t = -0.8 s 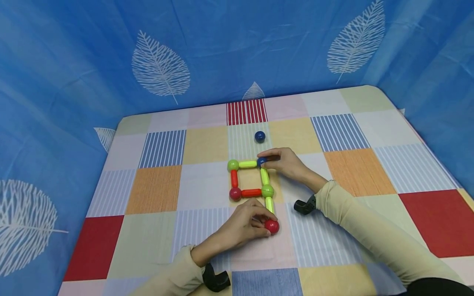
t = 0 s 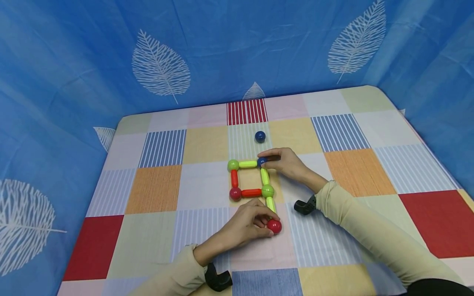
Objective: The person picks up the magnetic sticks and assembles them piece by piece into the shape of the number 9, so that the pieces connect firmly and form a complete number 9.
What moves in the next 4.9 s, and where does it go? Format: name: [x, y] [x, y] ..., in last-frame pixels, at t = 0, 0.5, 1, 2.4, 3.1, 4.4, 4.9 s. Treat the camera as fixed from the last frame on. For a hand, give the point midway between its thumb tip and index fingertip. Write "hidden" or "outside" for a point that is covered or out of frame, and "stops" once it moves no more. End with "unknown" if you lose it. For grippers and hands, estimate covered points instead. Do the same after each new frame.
lime green magnetic stick: hidden hidden [224, 241] [239, 227] [255, 228] stops
left hand: [278, 228] [274, 227] [234, 224] [246, 230] [262, 230] [263, 229] [262, 180]

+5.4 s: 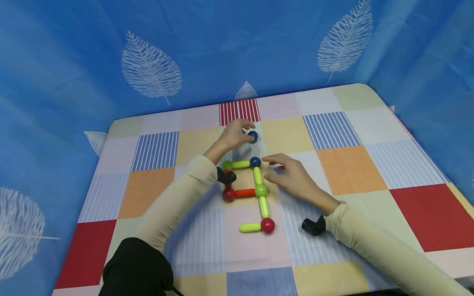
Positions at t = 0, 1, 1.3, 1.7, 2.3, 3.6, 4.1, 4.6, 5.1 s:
blue magnetic ball: [253, 136] [247, 137] [221, 141] [188, 166] [196, 200] [231, 227] [230, 226] [230, 226] hidden
left hand: [255, 133] [251, 136] [224, 141] [190, 165] [199, 201] [235, 228] stops
right hand: [264, 168] [261, 190] [262, 190] [262, 190] [261, 189] [262, 188] [241, 216] [242, 224] unknown

